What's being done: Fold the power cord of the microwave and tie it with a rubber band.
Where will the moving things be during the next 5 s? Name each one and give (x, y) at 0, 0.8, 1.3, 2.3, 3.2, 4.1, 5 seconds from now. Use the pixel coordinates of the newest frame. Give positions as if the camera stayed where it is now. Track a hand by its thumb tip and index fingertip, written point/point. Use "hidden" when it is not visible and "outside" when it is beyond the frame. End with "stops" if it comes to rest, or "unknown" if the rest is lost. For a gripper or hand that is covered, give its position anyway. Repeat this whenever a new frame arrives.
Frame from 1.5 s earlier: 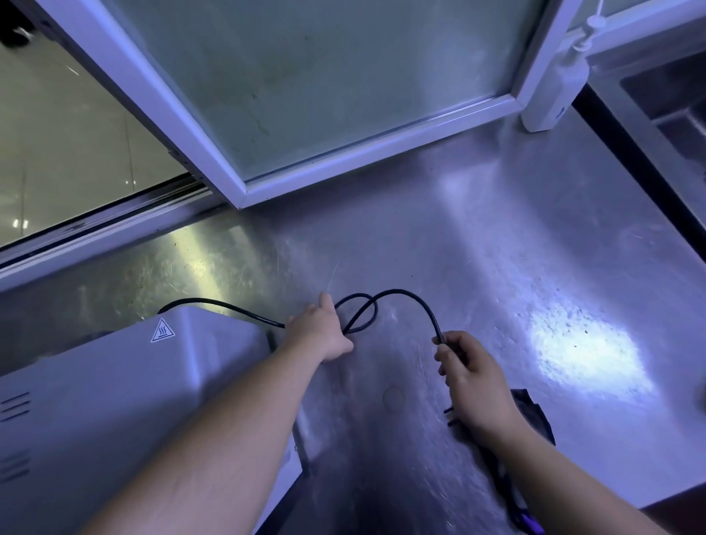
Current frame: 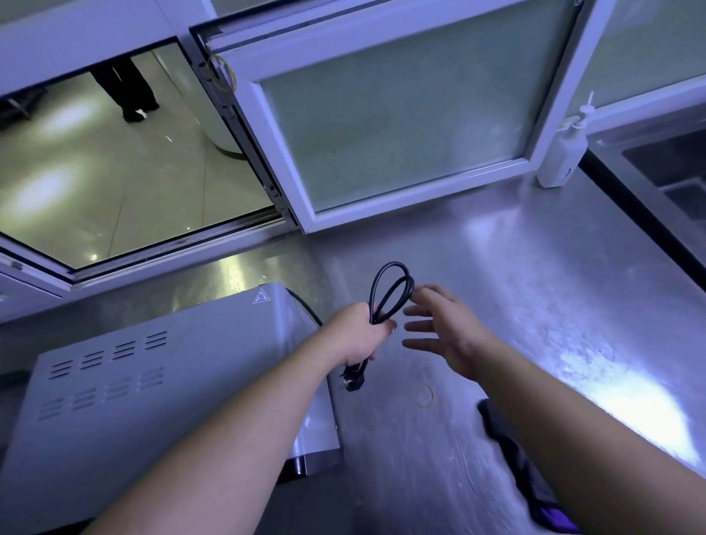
black power cord: (377, 314) (396, 316) (381, 312) (385, 321) (385, 320) (393, 332) (380, 321)
thin tan rubber band: (425, 395) (425, 395) (425, 395) (419, 330) (427, 305) (412, 305) (390, 322)
left hand: (393, 320)/(385, 335) (406, 323)/(383, 335) (386, 311)/(368, 332) (393, 322)/(385, 331) (395, 324)/(385, 333) (387, 334)/(380, 341) (401, 341)/(378, 340)
right hand: (412, 296)/(405, 300) (409, 289)/(415, 301) (444, 368)/(437, 365) (424, 324)/(421, 325) (421, 300)/(412, 292) (422, 294)/(413, 281) (414, 332)/(416, 341)

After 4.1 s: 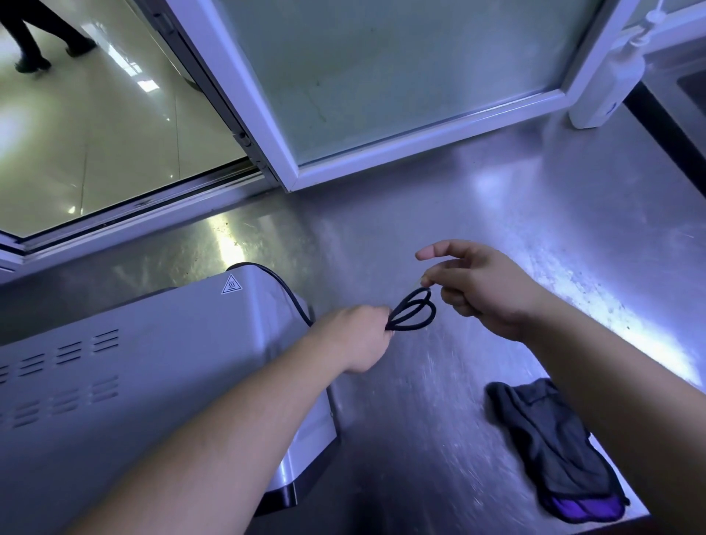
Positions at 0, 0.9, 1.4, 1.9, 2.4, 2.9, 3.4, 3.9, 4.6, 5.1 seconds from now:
black power cord: (395, 320) (380, 309) (377, 302) (379, 302) (377, 301) (392, 316) (394, 327) (400, 334) (384, 312) (384, 323)
thin tan rubber band: (420, 292) (393, 314) (396, 326) (388, 341) (393, 335) (412, 319) (430, 331) (447, 342) (388, 344) (374, 330)
left hand: (388, 323)/(380, 331) (406, 335)/(378, 331) (397, 308)/(389, 322) (385, 313)/(384, 323) (389, 307)/(387, 317) (401, 331)/(407, 335) (419, 332)/(378, 350) (412, 343)/(390, 359) (410, 317)/(393, 323) (397, 345)/(397, 330)
right hand: (433, 278)/(422, 260) (422, 324)/(425, 338) (407, 336)/(412, 336) (396, 344)/(409, 360) (407, 341)/(418, 361) (433, 304)/(426, 317) (424, 302)/(418, 313) (429, 316)/(423, 322) (391, 341)/(389, 341) (419, 327)/(403, 327)

